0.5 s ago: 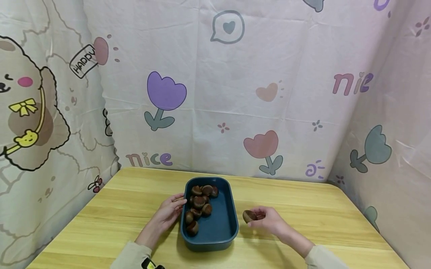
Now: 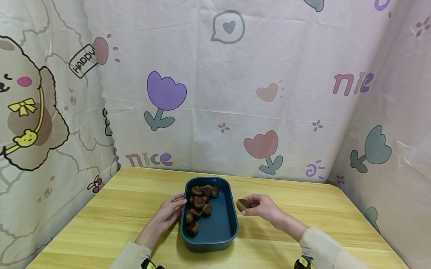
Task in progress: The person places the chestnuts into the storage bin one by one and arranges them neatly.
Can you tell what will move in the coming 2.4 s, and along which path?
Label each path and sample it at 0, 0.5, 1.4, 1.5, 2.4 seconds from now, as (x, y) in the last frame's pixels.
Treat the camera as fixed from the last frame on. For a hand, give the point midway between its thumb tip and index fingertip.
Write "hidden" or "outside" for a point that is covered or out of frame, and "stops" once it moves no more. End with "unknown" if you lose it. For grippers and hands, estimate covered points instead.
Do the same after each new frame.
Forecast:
brown chestnut: (242, 205) (227, 207) (197, 222) (197, 223) (200, 229)
right hand: (238, 210) (224, 211) (196, 224) (195, 224) (198, 219)

